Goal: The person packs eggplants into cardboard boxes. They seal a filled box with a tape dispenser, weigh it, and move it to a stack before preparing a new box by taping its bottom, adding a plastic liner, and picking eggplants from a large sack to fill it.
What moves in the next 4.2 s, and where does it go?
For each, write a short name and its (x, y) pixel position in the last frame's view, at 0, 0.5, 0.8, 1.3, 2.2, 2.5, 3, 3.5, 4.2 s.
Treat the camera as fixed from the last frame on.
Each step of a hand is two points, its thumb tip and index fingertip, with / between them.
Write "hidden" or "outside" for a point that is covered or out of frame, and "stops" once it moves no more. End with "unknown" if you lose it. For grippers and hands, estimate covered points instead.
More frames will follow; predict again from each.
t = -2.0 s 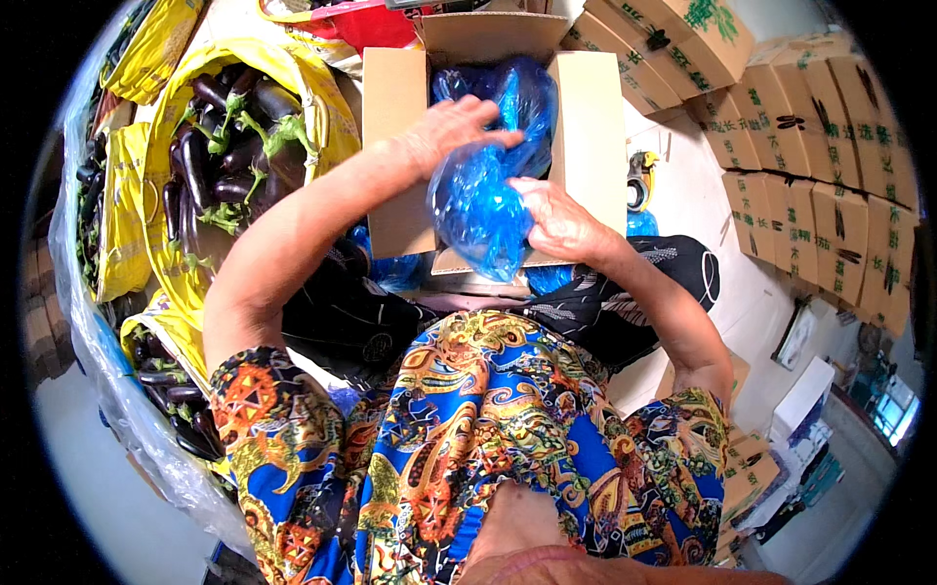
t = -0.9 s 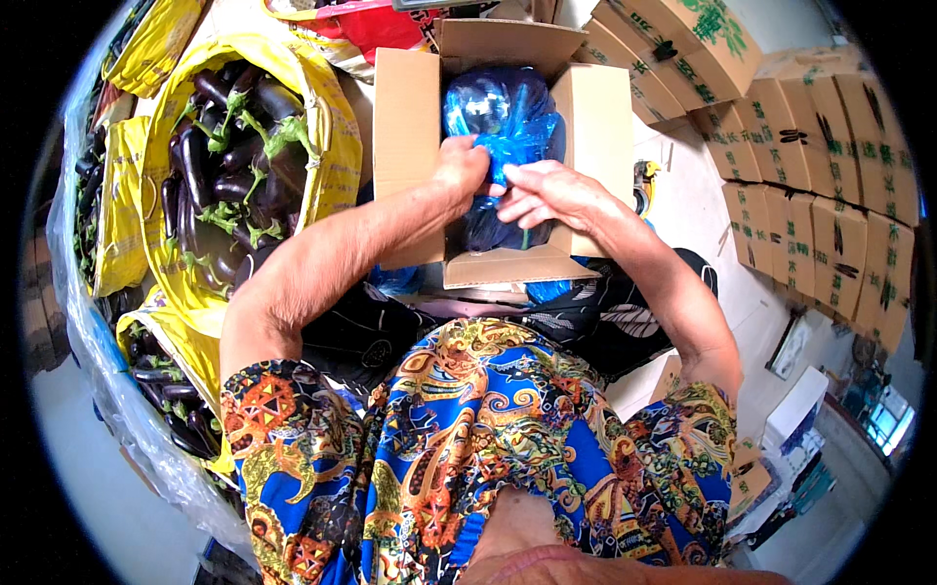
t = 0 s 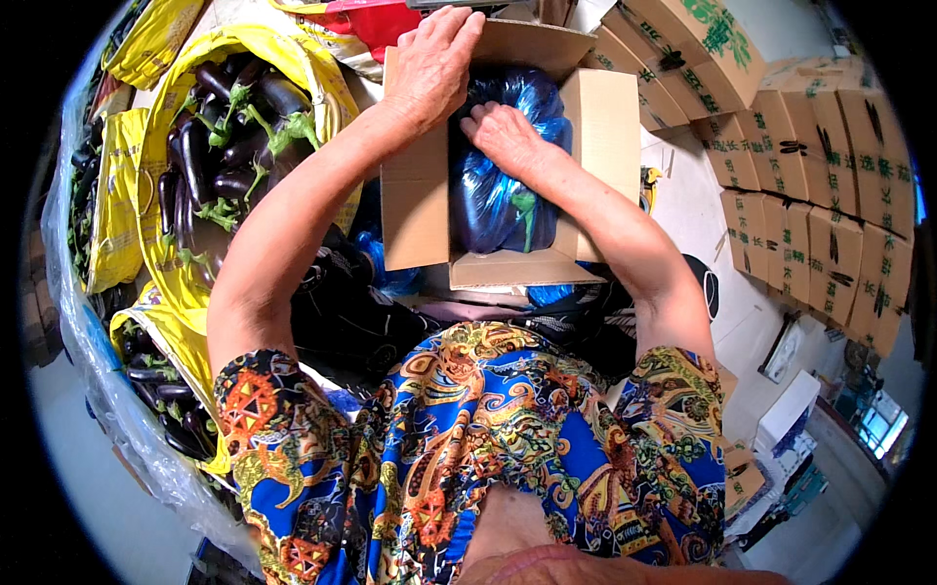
cardboard box with green print: (509, 161) (512, 175) (506, 176) (509, 167) (473, 164) (480, 131) (501, 135) (508, 156) (527, 164)
blue plastic liner bag: (508, 161) (509, 178) (502, 191) (563, 152) stops
left hand: (462, 52)/(494, 13) (482, 88)/(486, 80) (463, 128)/(483, 106) (485, 197)/(489, 103) (478, 179)/(489, 97) (432, 53)/(409, 26) (521, 122)/(506, 58) (515, 115)/(524, 72) (552, 117)/(563, 76)
right hand: (480, 136)/(476, 131) (509, 181)/(504, 175) (497, 191)/(499, 152) (523, 197)/(551, 139) (489, 264)/(523, 170) (484, 229)/(525, 138) (514, 210)/(520, 143) (531, 87)/(546, 49) (570, 87)/(580, 57)

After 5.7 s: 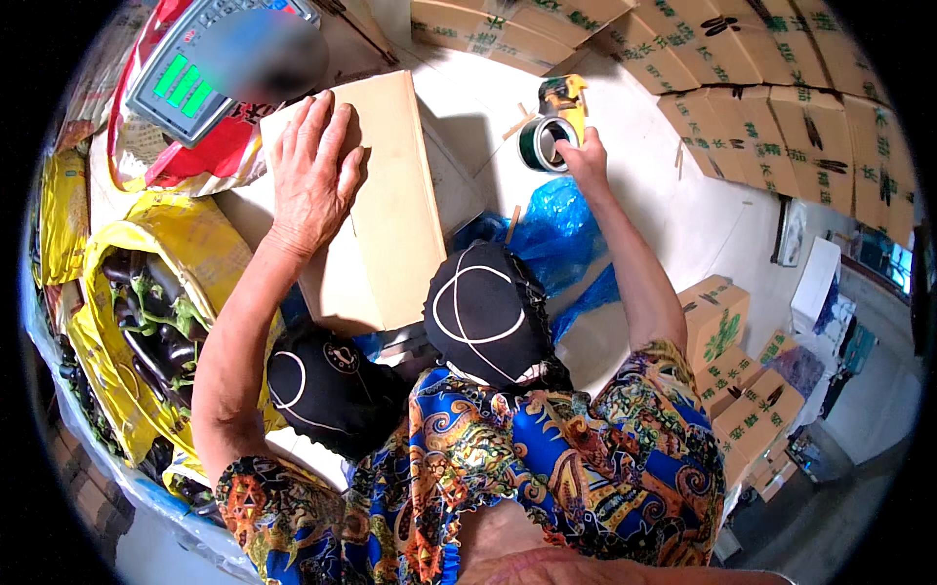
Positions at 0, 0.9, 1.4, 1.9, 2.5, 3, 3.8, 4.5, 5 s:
cardboard box with green print: (363, 197) (390, 171) (390, 171) (390, 171) (380, 185) (384, 190) (352, 212) (336, 220) (335, 213)
yellow tape dispenser: (556, 124) (394, 148) (344, 197) (313, 204) (324, 201) (347, 207) (325, 211) (596, 178) (401, 121)
left hand: (352, 152)/(347, 102) (323, 168)/(340, 99) (309, 153)/(330, 179) (247, 198)/(254, 204) (310, 188)/(317, 193) (295, 184)/(303, 181) (350, 119)/(326, 92) (317, 117)/(314, 95) (334, 61)/(415, 61)
right hand: (556, 142)/(571, 137) (445, 168)/(468, 73) (441, 185)/(412, 113) (410, 191)/(387, 132) (407, 193)/(384, 144) (413, 211)/(373, 164) (385, 227)/(357, 173) (604, 190)/(609, 155) (495, 175)/(484, 44)

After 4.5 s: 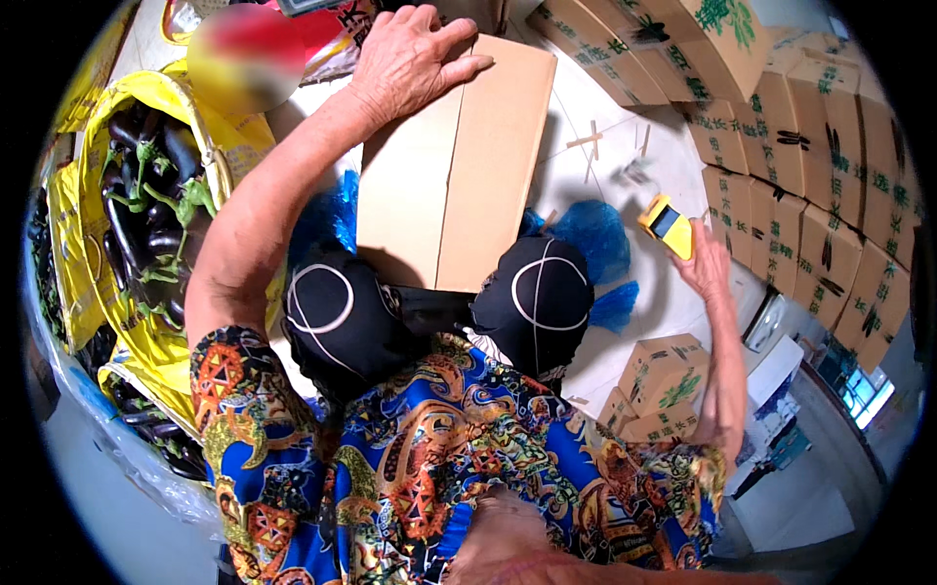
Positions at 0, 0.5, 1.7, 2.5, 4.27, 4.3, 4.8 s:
yellow tape dispenser: (666, 227) (727, 133) (647, 134) (585, 157) (566, 191) (560, 192) (537, 182)
left hand: (467, 53)/(474, 31) (596, 23)/(616, 63) (319, 129)/(324, 129) (336, 113)/(349, 121) (533, 73)/outside (525, 72)/outside (511, 56)/(499, 43)
right hand: (663, 239)/(679, 211) (708, 206)/(719, 103) (616, 195)/(668, 109) (601, 203)/(611, 131) (579, 229)/(594, 169) (577, 229)/(593, 171) (554, 214)/(569, 157)

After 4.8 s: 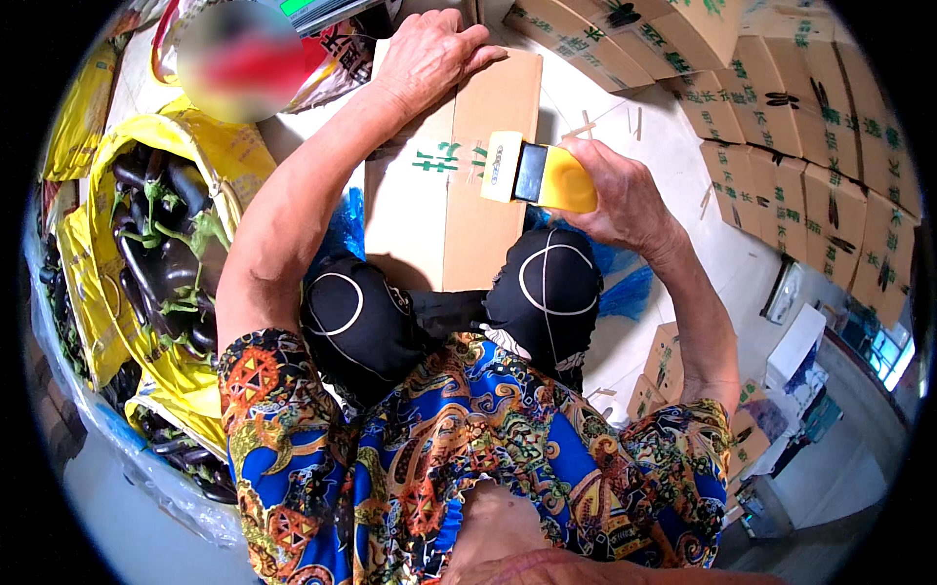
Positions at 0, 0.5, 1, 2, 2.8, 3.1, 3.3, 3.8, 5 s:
cardboard box with green print: (449, 168) (440, 169) (442, 167) (440, 150) (438, 154) (471, 164) (447, 156) (414, 153) (405, 152)
yellow tape dispenser: (537, 174) (576, 184) (547, 184) (427, 147) (547, 176) (538, 180) (433, 151) (447, 148) (587, 211)
left hand: (497, 55)/(484, 44) (484, 53)/(467, 40) (354, 113)/(363, 113) (388, 94)/(374, 74) (363, 102)/(378, 112) (371, 113)/(416, 121) (347, 114)/(364, 118) (363, 72)/(344, 72) (337, 75)/(329, 80)
right hand: (558, 204)/(565, 147) (582, 214)/(596, 165) (549, 205)/(555, 164) (468, 181)/(473, 118) (544, 201)/(559, 159) (564, 210)/(576, 153) (476, 184)/(481, 120) (481, 180)/(488, 120) (583, 232)/(606, 201)

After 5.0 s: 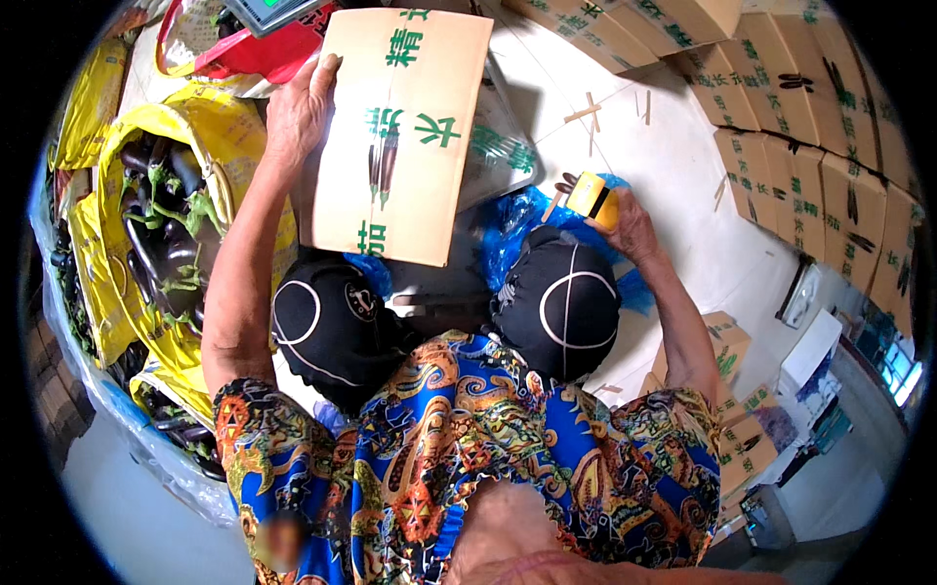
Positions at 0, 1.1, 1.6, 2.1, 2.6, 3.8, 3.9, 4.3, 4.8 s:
cardboard box with green print: (398, 135) (484, 134) (468, 177) (464, 142) (443, 170) (497, 151) stops
yellow tape dispenser: (594, 200) (684, 110) (552, 127) (616, 102) (610, 166) (507, 119) (500, 124) (497, 127) (466, 128)
left hand: (331, 61)/(327, 67) (525, 111)/(497, 32) (349, 152)/(355, 149) (321, 100)/(329, 100) (321, 74)/(340, 60) (434, 82)/(458, 101) (434, 91)/(447, 105) (293, 115)/(305, 117) (340, 119)/(352, 123)
right hand: (589, 222)/(614, 190) (702, 106)/(676, 100) (550, 114)/(540, 104) (644, 97)/(608, 84) (635, 155)/(596, 148) (509, 167)/(527, 90) (507, 166)/(520, 91) (524, 173)/(537, 103) (496, 169)/(509, 106)

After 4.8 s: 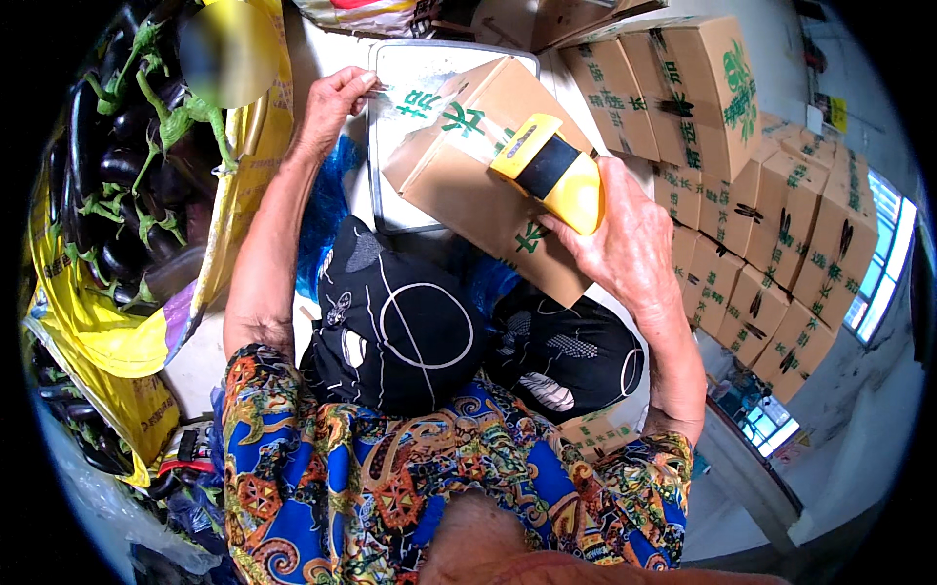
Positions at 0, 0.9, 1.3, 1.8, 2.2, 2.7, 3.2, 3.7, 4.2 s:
cardboard box with green print: (490, 175) (483, 179) (484, 180) (493, 180) (482, 169) (478, 171) (436, 124) (438, 132) (463, 141)
yellow tape dispenser: (549, 171) (549, 182) (550, 185) (528, 161) (595, 259) (561, 242) (518, 186) (509, 206) (540, 201)
left hand: (375, 77)/(380, 88) (431, 62)/(431, 54) (438, 77)/(439, 73) (499, 63)/(492, 27) (453, 49)/(437, 19) (432, 38)/(415, 10) outside outside/(350, 1) outside/(390, 28)
right hand: (558, 218)/(599, 177) (549, 217)/(585, 172) (555, 220)/(585, 176) (534, 202)/(574, 157) (587, 272)/(616, 249) (550, 260)/(583, 235) (495, 210)/(536, 177) (518, 232)/(535, 209) (534, 201)/(539, 188)

